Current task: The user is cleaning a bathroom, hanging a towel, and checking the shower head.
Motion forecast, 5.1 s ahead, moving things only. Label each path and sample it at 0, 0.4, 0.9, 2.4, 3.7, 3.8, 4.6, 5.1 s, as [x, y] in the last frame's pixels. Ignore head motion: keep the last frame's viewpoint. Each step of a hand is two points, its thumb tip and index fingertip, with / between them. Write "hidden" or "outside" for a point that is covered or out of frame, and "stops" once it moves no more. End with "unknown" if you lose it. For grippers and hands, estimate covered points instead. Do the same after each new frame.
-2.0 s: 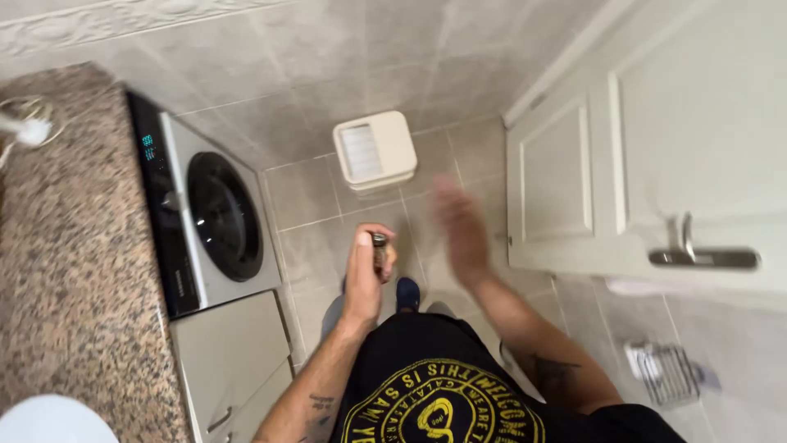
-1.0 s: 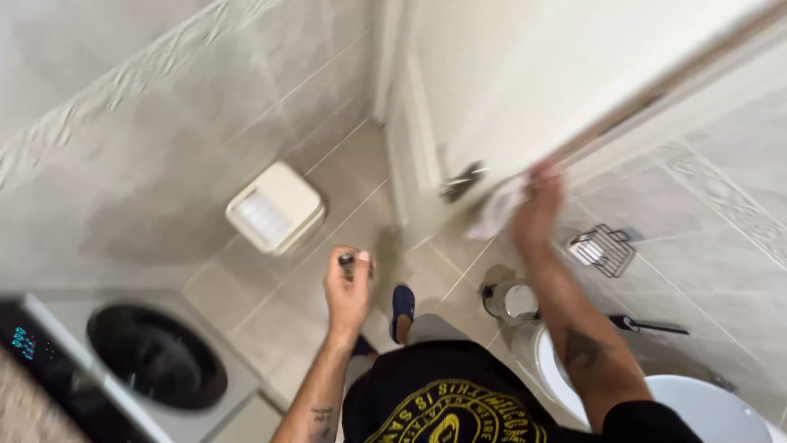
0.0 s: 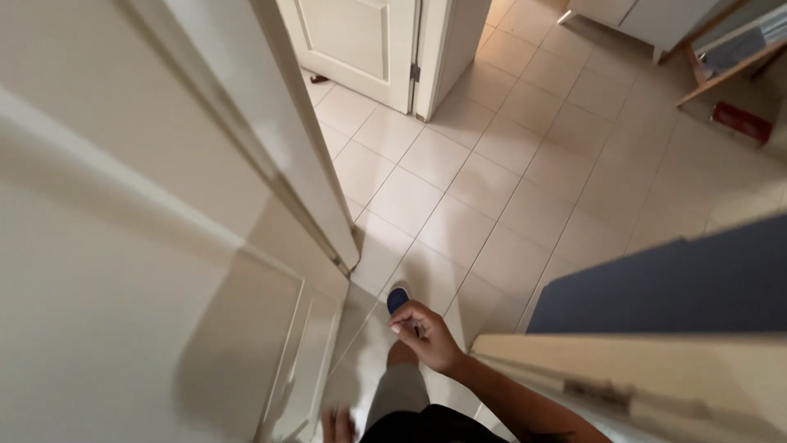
small glass perfume bottle: [347, 272] [383, 146] [353, 35] [143, 98] hidden hidden [147, 104] [147, 104]
blue gel ice pack: hidden hidden [55, 186] [55, 186] [67, 173] [75, 183] [2, 31] [119, 64]
right hand: [398, 328]/[397, 324] [399, 131]/[398, 130] [380, 15]/[377, 16] outside outside outside outside [95, 82]/[109, 85]

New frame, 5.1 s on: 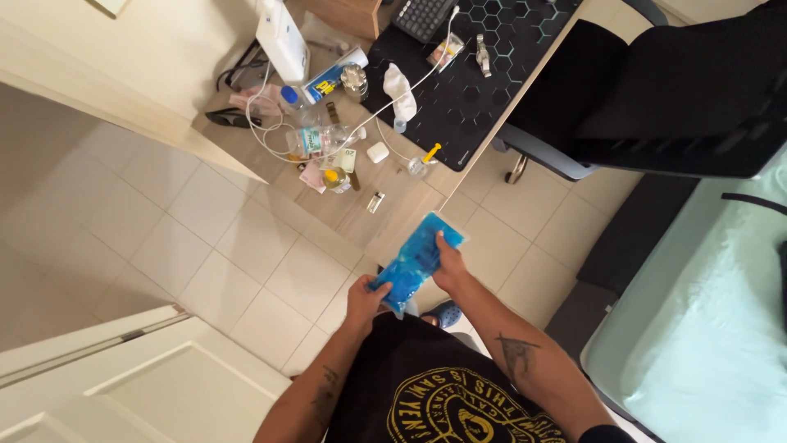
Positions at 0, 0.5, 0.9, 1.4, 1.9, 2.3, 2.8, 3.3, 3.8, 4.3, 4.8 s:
blue gel ice pack: [416, 262] [405, 229] [399, 221] stops
left hand: [391, 284]/[385, 282] [375, 227]/[368, 212] [399, 176]/[396, 171] [397, 203]/[396, 202] [416, 243]/[423, 212] [411, 243]/[416, 207] [337, 268]/[338, 253] [131, 278]/[143, 269] [65, 238]/[79, 234] outside outside
right hand: [440, 231]/[427, 232] [438, 229]/[443, 225] [464, 266]/[463, 263] [494, 304]/[495, 294] [511, 352]/[511, 342] [504, 345]/[504, 334] [437, 284]/[434, 274] [222, 243]/[223, 234] [143, 162]/[147, 157] outside outside

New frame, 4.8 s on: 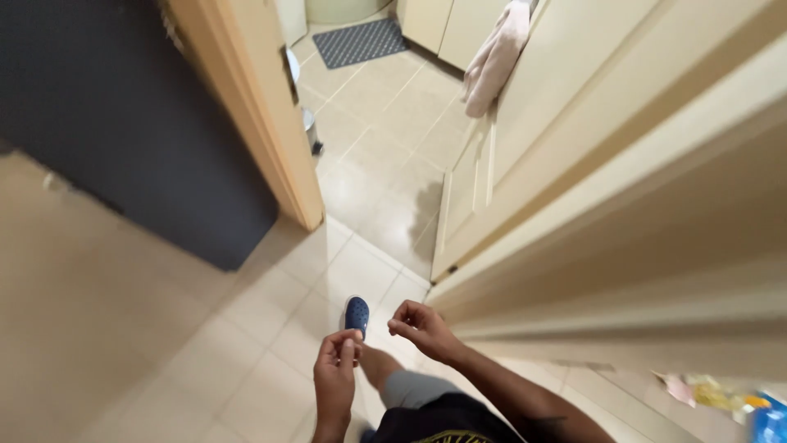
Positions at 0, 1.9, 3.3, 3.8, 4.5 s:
pale pink hand towel: [496, 59] [492, 64] outside outside outside
left hand: [347, 341]/[352, 333] outside outside outside outside
right hand: [390, 327]/[395, 328] [440, 63]/[438, 66] outside outside outside

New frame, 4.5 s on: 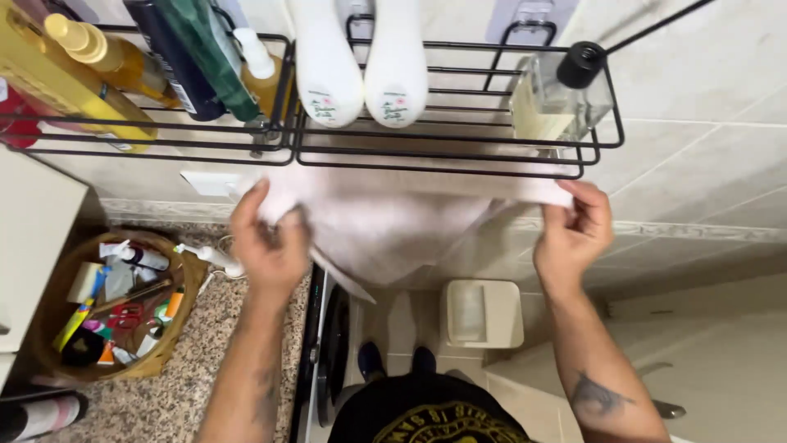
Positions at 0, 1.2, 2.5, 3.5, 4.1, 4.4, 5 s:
pale pink hand towel: [400, 221] [411, 214] [408, 235] [393, 209] [408, 196] stops
left hand: [274, 211]/[260, 190] [335, 159]/[333, 154] [321, 249]/[321, 238] [222, 139]/[227, 132] [239, 145]/[232, 139] [221, 128]/[221, 126] [228, 122]/[224, 116]
right hand: [538, 194]/[551, 183] [507, 191]/[513, 175] [487, 269]/[486, 262] [619, 144]/[604, 149] [581, 147]/[582, 160] [598, 156]/[600, 178] [608, 145]/[598, 156]

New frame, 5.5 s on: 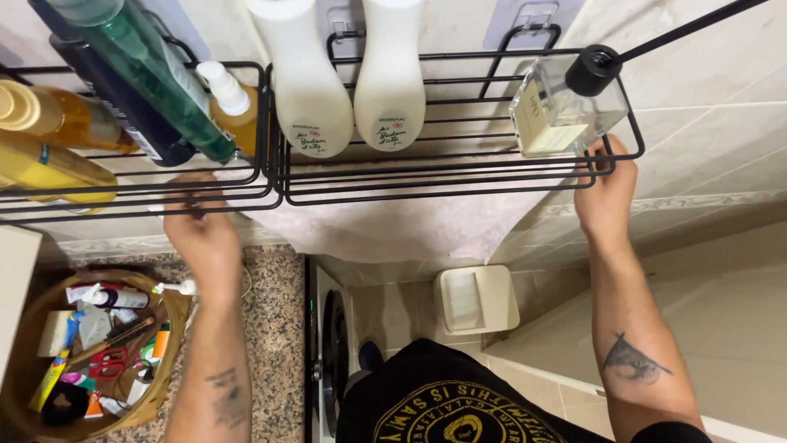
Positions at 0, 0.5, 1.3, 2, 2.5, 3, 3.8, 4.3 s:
pale pink hand towel: [400, 215] [406, 220] [415, 239] [407, 248] [411, 233] [404, 232] stops
left hand: [215, 182]/[219, 183] [292, 194]/[271, 161] [265, 242]/[265, 225] [269, 277]/[299, 246] [323, 290]/[319, 282] [301, 279]/[291, 273] [316, 249]/[306, 235] [294, 264]/[292, 266]
right hand: [575, 147]/[576, 161] [528, 167]/[518, 152] [539, 234]/[517, 217] [522, 255]/[517, 240] [503, 257]/[500, 258] [502, 247]/[501, 257] [501, 251]/[497, 254] [507, 249]/[501, 249]

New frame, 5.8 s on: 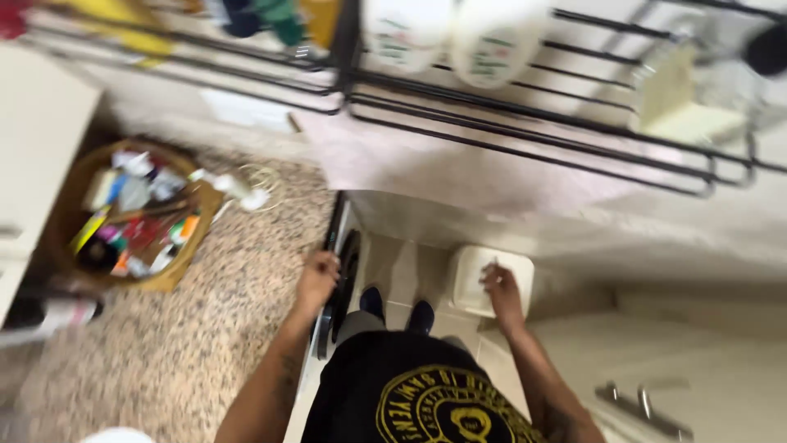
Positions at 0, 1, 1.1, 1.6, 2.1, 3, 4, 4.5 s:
left hand: [321, 253]/[322, 241] outside outside outside outside outside outside outside
right hand: [488, 271]/[488, 268] outside outside outside outside outside outside outside

